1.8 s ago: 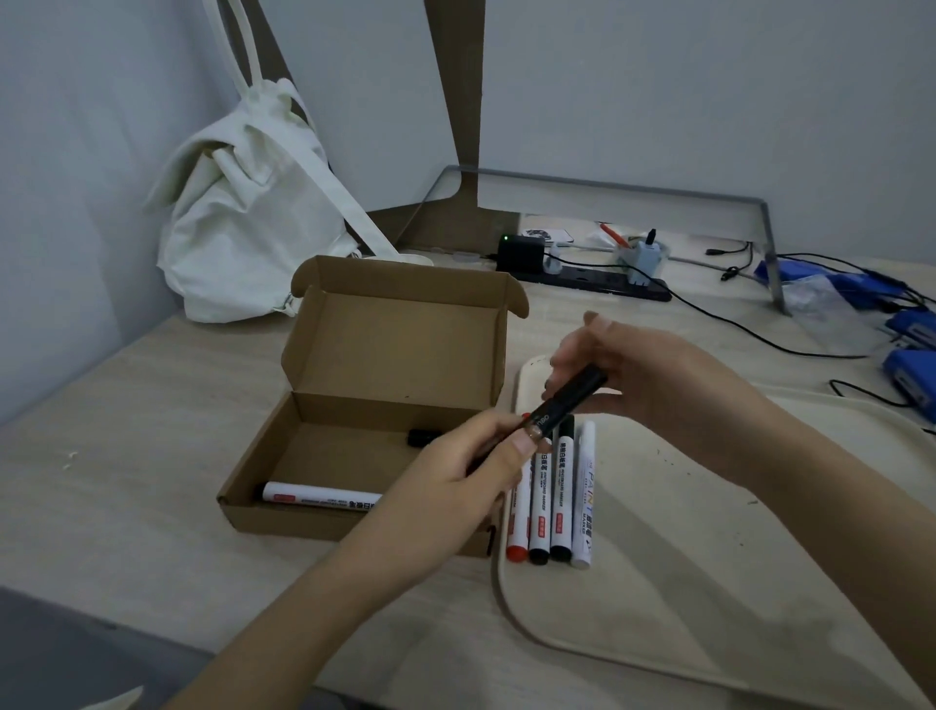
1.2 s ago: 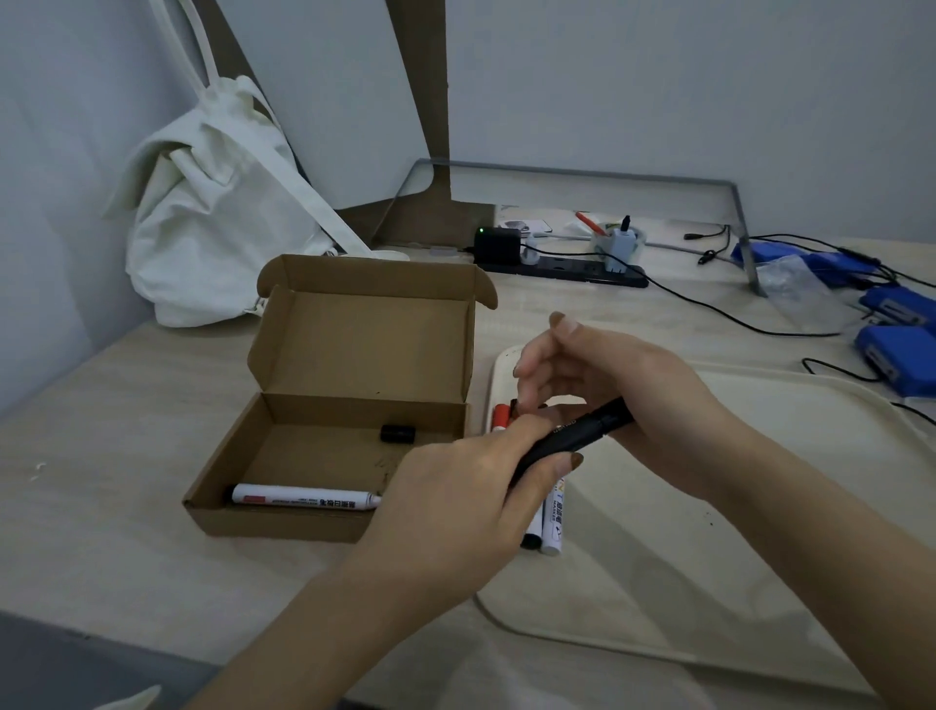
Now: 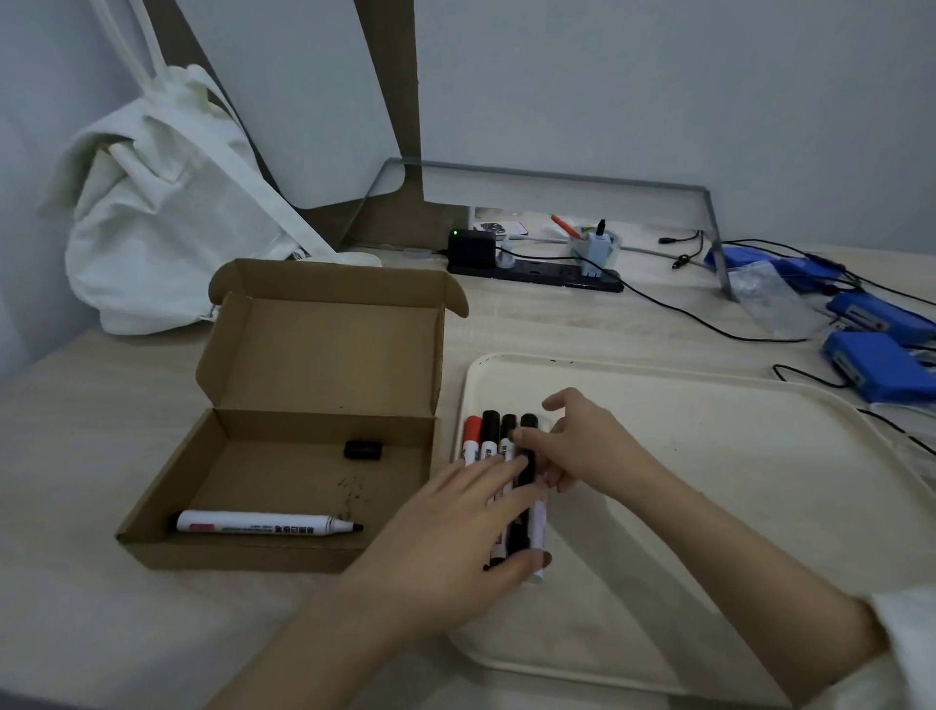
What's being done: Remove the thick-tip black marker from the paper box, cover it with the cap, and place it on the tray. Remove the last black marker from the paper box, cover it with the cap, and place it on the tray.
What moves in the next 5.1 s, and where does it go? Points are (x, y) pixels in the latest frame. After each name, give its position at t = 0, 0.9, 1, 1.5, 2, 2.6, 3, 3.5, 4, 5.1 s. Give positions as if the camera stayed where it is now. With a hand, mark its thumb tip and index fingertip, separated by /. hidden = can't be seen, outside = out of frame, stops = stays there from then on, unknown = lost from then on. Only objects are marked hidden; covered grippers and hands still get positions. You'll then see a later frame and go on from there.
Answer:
all-black thick marker: (522, 483) (521, 512) stops
white-barrel marker with black tip: (266, 523) (266, 523) (279, 528) (211, 448) (222, 391) (344, 404) (367, 408) (366, 421) (416, 449) (521, 468)
black marker cap: (363, 449) (363, 449) (363, 449) (353, 454) (380, 382) (498, 370) (496, 373) (468, 394) (500, 421) (534, 411)
slim all-white marker: (538, 520) (538, 516) (538, 516) (538, 516) (538, 516) (538, 516) (538, 516) (538, 516) (538, 516) (553, 505)
left hand: (557, 540)/(563, 459) (277, 504)/(312, 471) (278, 514)/(306, 484) (243, 438)/(252, 421) (241, 405)/(269, 371) (338, 429)/(359, 392) (359, 432)/(382, 395) (384, 439)/(401, 406) (445, 446)/(462, 428) (544, 424)/(521, 419)
right hand: (510, 424)/(536, 403) (478, 390)/(465, 396) (425, 398)/(415, 404) (350, 436)/(362, 434) (377, 415)/(364, 384) (514, 358)/(480, 343) (514, 358)/(479, 362) (467, 372)/(457, 400) (482, 389)/(509, 450) (540, 453)/(575, 477)

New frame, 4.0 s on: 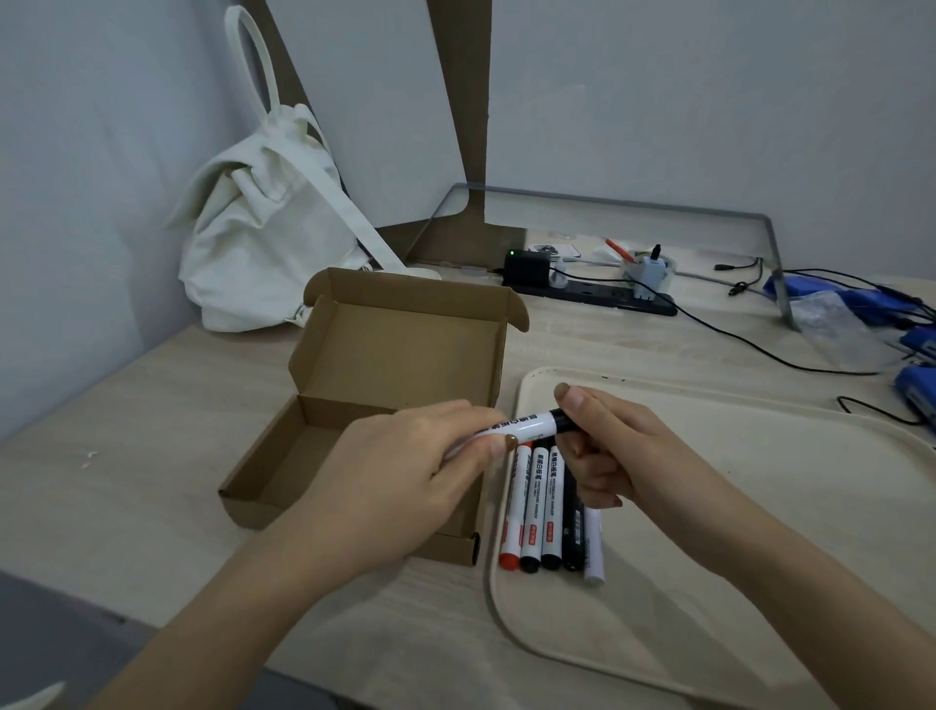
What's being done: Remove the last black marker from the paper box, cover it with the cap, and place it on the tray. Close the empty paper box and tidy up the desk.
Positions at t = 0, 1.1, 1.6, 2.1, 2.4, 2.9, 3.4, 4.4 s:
white-barrel marker with black tip: (494, 435) (587, 471) (614, 518) (612, 519) (613, 516) (572, 509) stops
black marker cap: (565, 420) (586, 422) (595, 449) (589, 447) stops
brown cardboard box: (377, 414) (377, 414) (377, 414) (377, 414) (377, 414) (377, 414) (377, 414) (343, 445)
slim all-white marker: (594, 533) (619, 508) (670, 519) (666, 517) (671, 515) (481, 546) stops
left hand: (522, 433)/(530, 423) (599, 432)/(576, 427) (616, 457)/(595, 433) (622, 492)/(597, 437) (623, 557)/(610, 467) (562, 558)/(575, 457) (537, 557)/(560, 464) (217, 380)/(261, 375)
right hand: (553, 388)/(575, 444) (592, 462)/(627, 487) (622, 475)/(650, 501) (608, 472)/(624, 491) (607, 468)/(622, 486) (609, 468)/(625, 488) (607, 442)/(620, 462) (475, 425)/(455, 402)

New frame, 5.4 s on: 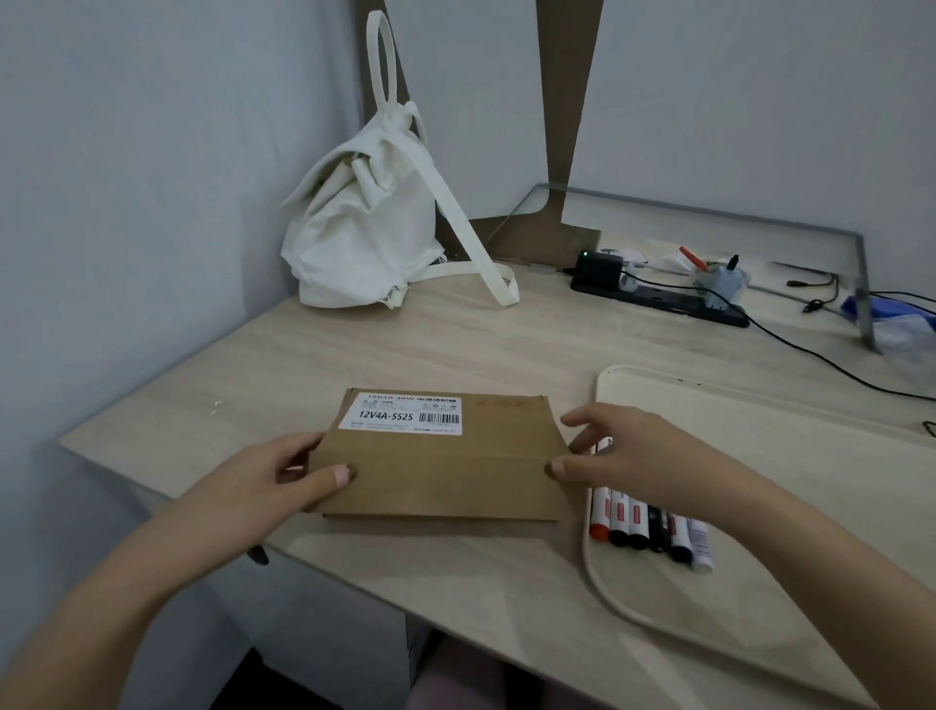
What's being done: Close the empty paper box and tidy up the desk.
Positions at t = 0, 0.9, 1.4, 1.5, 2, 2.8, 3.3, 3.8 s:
brown cardboard box: (442, 454) (433, 455) (432, 459) (431, 452) (423, 456) (423, 464) (450, 413) (455, 394)
left hand: (372, 466)/(370, 436) (319, 464)/(329, 471) (319, 476)/(328, 497) (322, 463)/(323, 492) (328, 447)/(314, 516) (326, 547)/(311, 506) (358, 461)/(335, 425) (376, 427)/(377, 361)
right hand: (541, 458)/(546, 415) (539, 454)/(540, 435) (539, 467)/(535, 455) (541, 463)/(537, 470) (530, 448)/(529, 469) (527, 486)/(533, 481) (545, 443)/(563, 428) (528, 427)/(530, 380)

